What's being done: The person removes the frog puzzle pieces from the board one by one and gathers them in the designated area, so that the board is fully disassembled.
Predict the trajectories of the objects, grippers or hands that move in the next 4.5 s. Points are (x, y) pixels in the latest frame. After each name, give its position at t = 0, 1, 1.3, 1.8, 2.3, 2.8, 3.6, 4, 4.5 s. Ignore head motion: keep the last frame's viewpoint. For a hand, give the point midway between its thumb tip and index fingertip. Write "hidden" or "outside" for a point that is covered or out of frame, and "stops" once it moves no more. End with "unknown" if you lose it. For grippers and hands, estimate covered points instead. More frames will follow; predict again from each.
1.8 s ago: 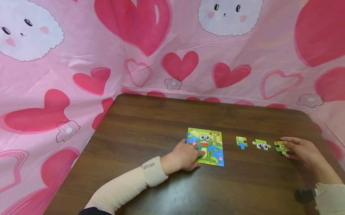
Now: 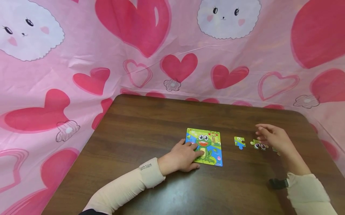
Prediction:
left hand: (203, 162) (193, 146) unknown
right hand: (258, 128) (225, 130) (216, 132) (202, 136) (198, 140) stops

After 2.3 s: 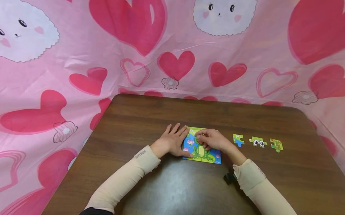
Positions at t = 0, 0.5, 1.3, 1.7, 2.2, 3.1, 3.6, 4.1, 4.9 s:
blue puzzle piece with pink lotus: (191, 143) (191, 143) (191, 143) (191, 143) (191, 142) (193, 142) (208, 137) (230, 140) (242, 152)
right hand: (196, 138) (196, 139) (196, 140) (197, 139) (196, 139) (197, 137) (212, 134) (234, 136) (245, 147)

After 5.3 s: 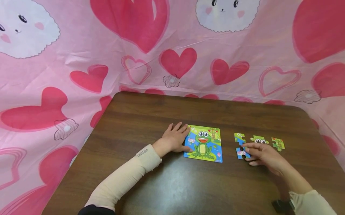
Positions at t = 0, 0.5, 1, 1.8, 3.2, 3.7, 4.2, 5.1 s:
puzzle piece with frog's red mouth: (203, 141) (203, 141) (203, 141) (203, 141) (203, 141) (203, 142) (203, 140) (215, 137)
right hand: (244, 149) (248, 151) (253, 148) (232, 133) (204, 135) (204, 134) (205, 136) (216, 131)

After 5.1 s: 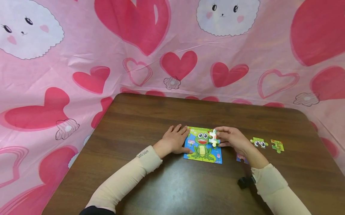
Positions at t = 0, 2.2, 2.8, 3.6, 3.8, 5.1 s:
puzzle piece with frog's red mouth: (215, 138) (267, 158) (262, 159) stops
right hand: (216, 133) (271, 153) (265, 154) (269, 152) (264, 145) (221, 134)

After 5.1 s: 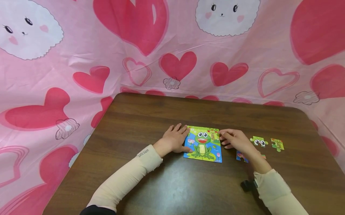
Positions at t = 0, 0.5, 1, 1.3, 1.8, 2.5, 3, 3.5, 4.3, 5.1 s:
blue and green puzzle piece: (214, 144) (214, 144) (214, 144) (214, 144) (214, 144) (213, 144) (213, 145) (213, 145) (215, 144) (240, 138)
right hand: (221, 133) (215, 134) (214, 135) (214, 137) (214, 140) (214, 145) (213, 145) (214, 143) (216, 140) (244, 135)

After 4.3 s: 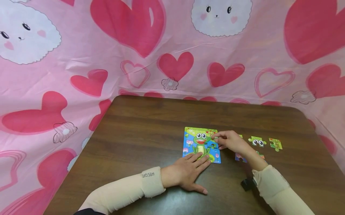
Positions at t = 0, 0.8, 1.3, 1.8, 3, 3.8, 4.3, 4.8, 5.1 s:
blue and green puzzle piece: (213, 143) (238, 137) (263, 143) (278, 154) (279, 161) stops
right hand: (214, 140) (242, 134) (268, 141) (285, 151) (285, 153) (218, 139) (196, 146) (193, 147) (193, 148)

